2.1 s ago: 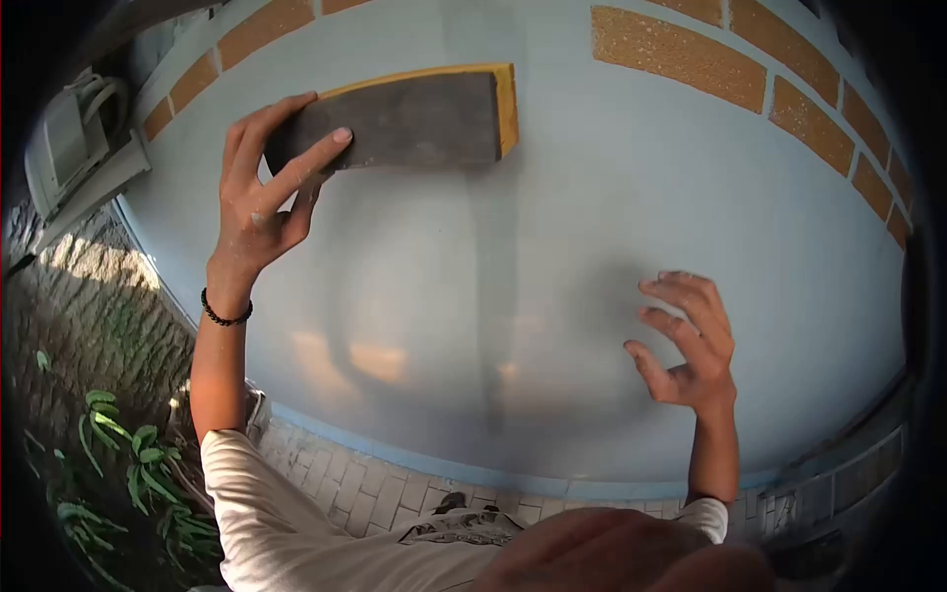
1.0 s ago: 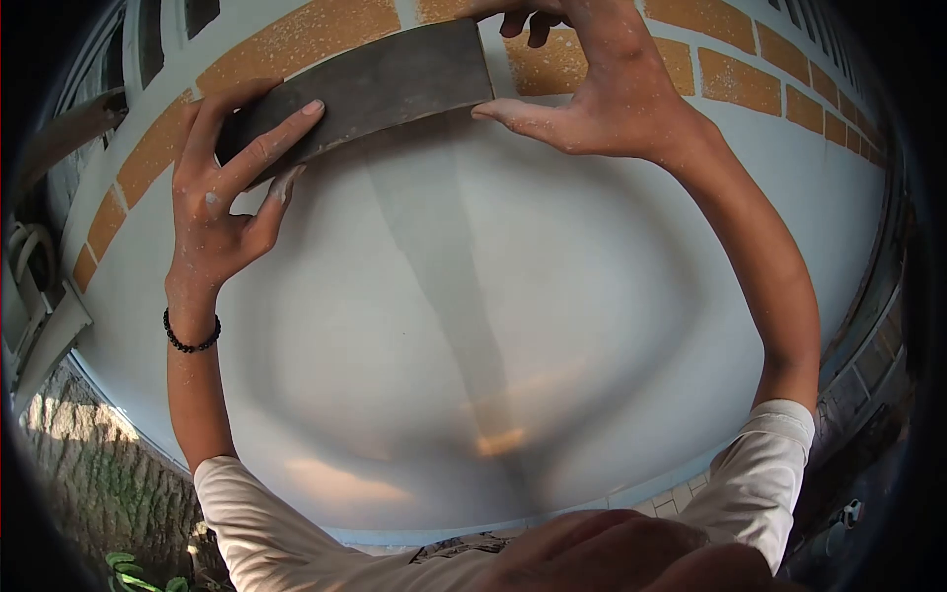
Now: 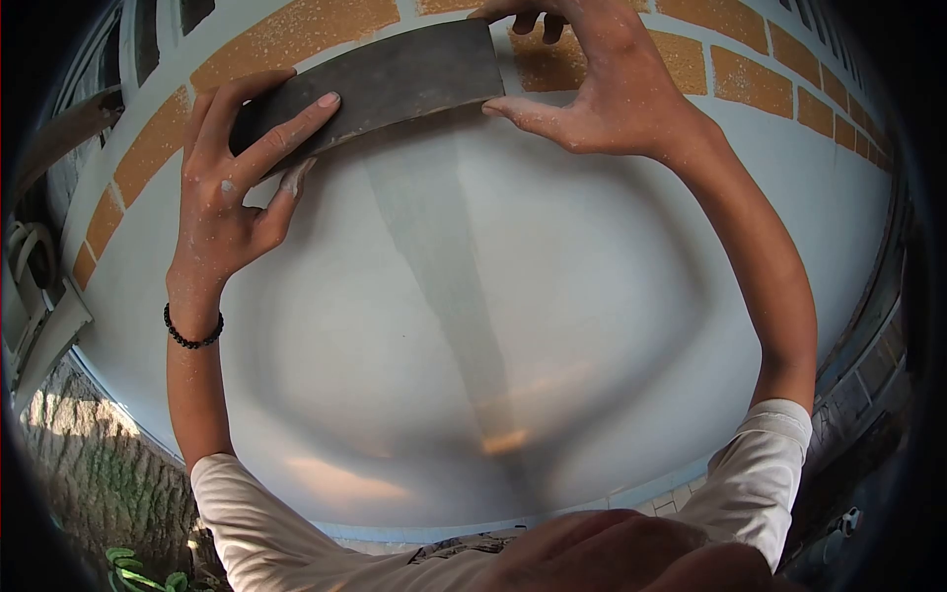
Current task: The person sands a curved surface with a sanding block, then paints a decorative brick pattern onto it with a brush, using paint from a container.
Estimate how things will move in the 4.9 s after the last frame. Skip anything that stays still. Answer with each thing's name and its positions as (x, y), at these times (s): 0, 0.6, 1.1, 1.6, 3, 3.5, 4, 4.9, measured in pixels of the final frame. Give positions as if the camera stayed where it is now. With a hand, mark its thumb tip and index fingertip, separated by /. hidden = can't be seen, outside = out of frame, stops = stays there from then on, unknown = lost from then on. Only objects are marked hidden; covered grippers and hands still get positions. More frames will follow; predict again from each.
orange sponge block with dark backing: (364, 89) (362, 88) (338, 114) (344, 99) hidden hidden hidden (340, 114)
left hand: (283, 163)/(336, 107) (284, 162)/(337, 103) (360, 216)/(326, 112) (365, 203)/(331, 101) unknown
right hand: (508, 100)/outside (423, 196)/(409, 69) (371, 202)/(354, 81) (366, 205)/(369, 77) unknown

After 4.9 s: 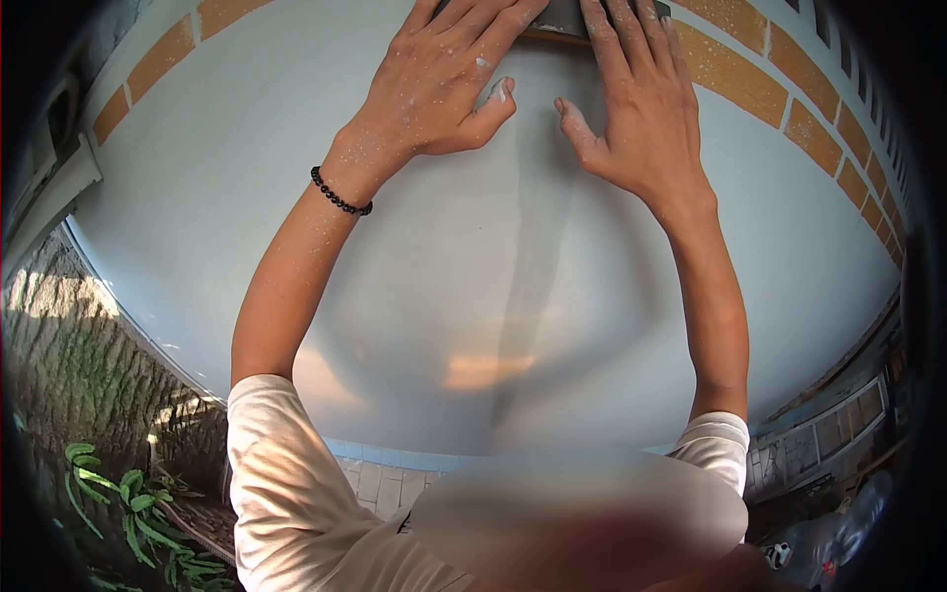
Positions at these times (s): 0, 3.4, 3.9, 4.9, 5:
orange sponge block with dark backing: (553, 15) hidden (576, 32) (580, 357) (576, 361)

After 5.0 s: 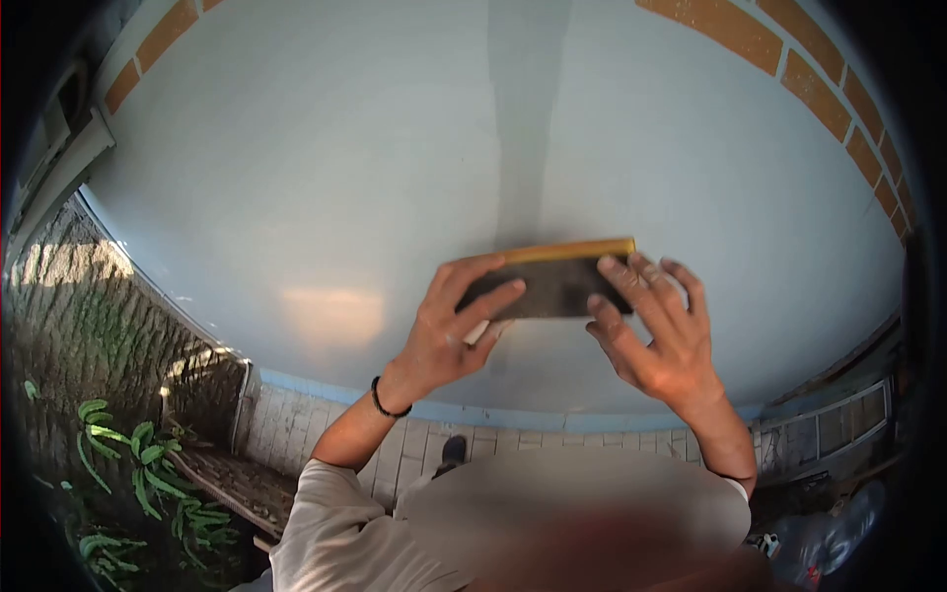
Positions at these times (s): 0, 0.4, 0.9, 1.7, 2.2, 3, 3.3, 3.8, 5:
orange sponge block with dark backing: (547, 281) (442, 308) (421, 332) (226, 116) (215, 25) (271, 3) outside outside outside
left hand: (499, 320)/(514, 285) (418, 347)/(434, 325) (405, 374)/(415, 342) (196, 189)/(186, 152) (183, 57)/(189, 27) (232, 43)/(245, 17) (237, 37)/(252, 9) stops
right hand: (608, 324)/(619, 312) (642, 373)/(657, 352) (635, 410)/(643, 404) (591, 326)/(607, 307) outside unknown

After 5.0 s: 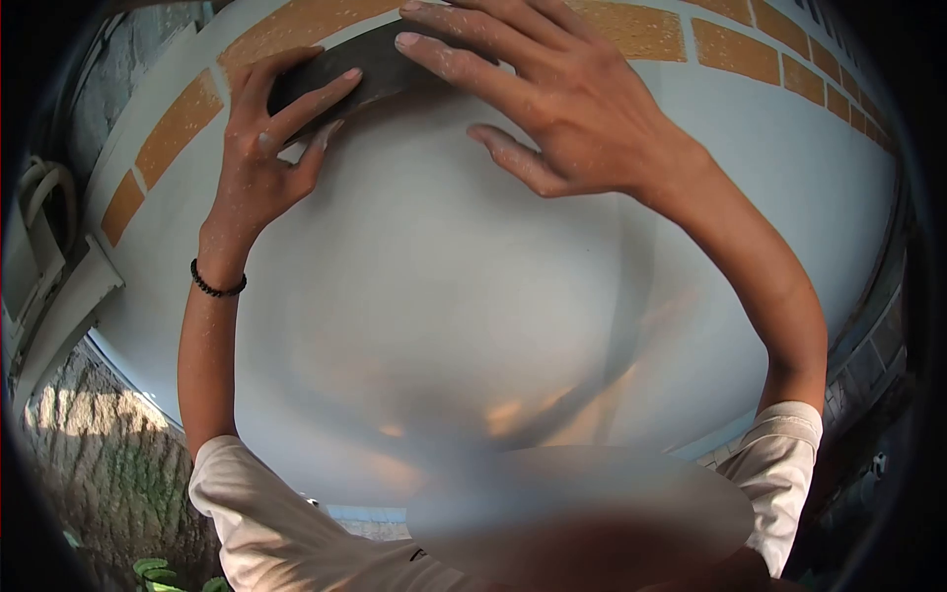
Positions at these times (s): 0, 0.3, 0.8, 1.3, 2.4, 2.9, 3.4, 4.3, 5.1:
orange sponge block with dark backing: (370, 62) (365, 72) (333, 83) (332, 83) hidden hidden hidden (363, 74) (331, 88)
left hand: (318, 123)/(363, 80) (334, 147)/(346, 85) (387, 160)/(351, 95) (381, 155)/(344, 86) unknown
right hand: (490, 127)/(425, 33) (438, 147)/(394, 57) (399, 155)/(342, 89) (400, 151)/(344, 87) unknown

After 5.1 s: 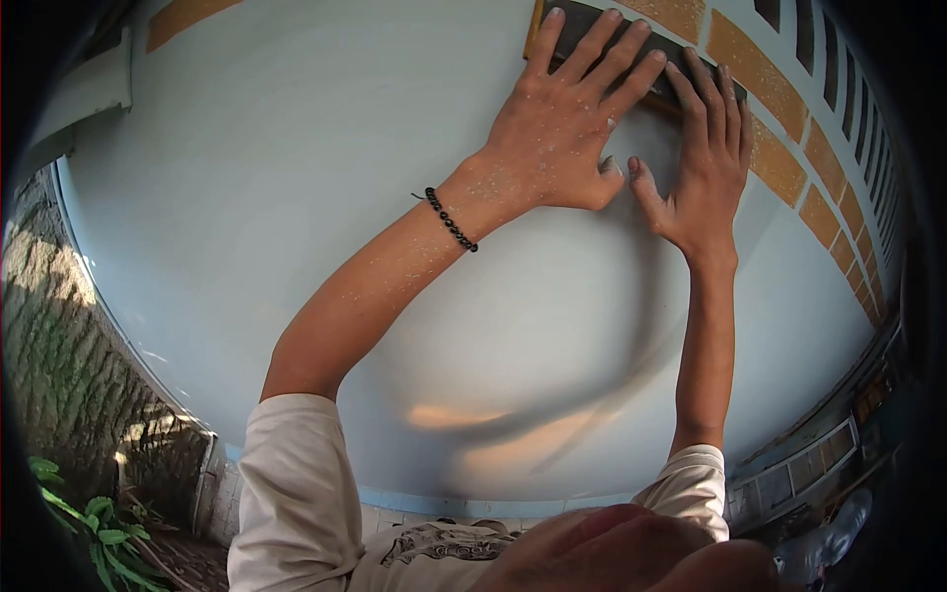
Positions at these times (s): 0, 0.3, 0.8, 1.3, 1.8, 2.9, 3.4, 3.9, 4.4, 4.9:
orange sponge block with dark backing: (645, 62) (646, 60) (679, 86) (669, 86) (675, 95) hidden hidden hidden (636, 345) (704, 404)
left hand: (611, 140)/(653, 42) (628, 157)/(659, 42) (624, 152)/(698, 82) (613, 154)/(669, 64) (619, 160)/(681, 61) (607, 75)/(661, 58) unknown
right hand: (643, 160)/(667, 65) (642, 158)/(671, 66) (650, 174)/(711, 82) (648, 175)/(689, 79) (660, 177)/(699, 77) (721, 143)/(713, 90) unknown

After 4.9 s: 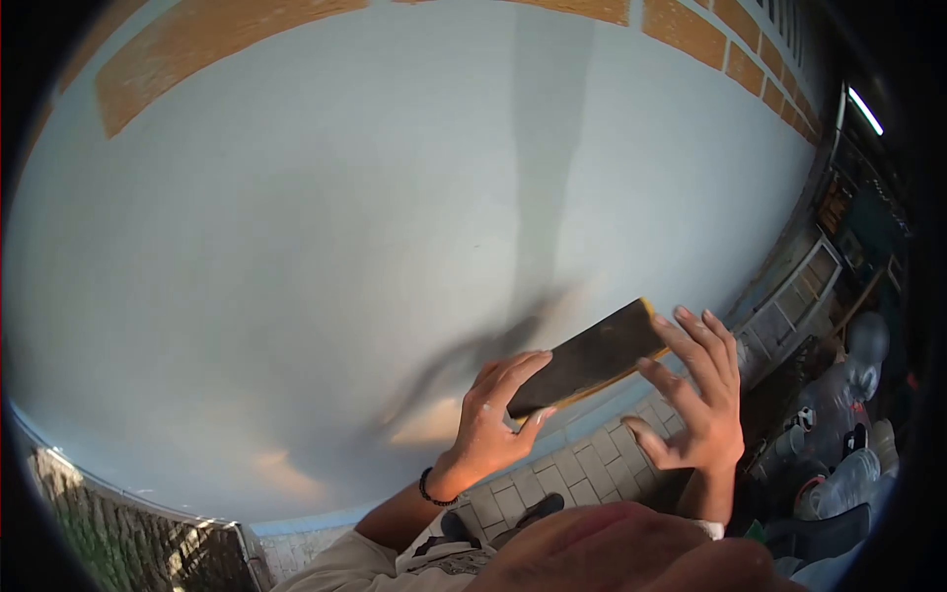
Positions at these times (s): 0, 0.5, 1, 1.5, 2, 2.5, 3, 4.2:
orange sponge block with dark backing: (584, 358) (666, 390) (737, 370) (779, 311) (790, 280) (794, 268) (803, 245) (794, 228)
left hand: (549, 408)/(550, 358) (652, 409)/(651, 388) (721, 377)/(731, 375) (767, 314)/(775, 317) (784, 285)/(789, 287) (789, 271)/(794, 274) (797, 249)/(802, 251) (800, 239)/(795, 232)
right hand: (638, 412)/(655, 369) (746, 407)/(755, 401) (795, 401)/(796, 401) (824, 325)/(820, 327) (828, 288)/(825, 289) (826, 258)/(825, 260) (833, 249)/(828, 253) (798, 209)/(799, 217)

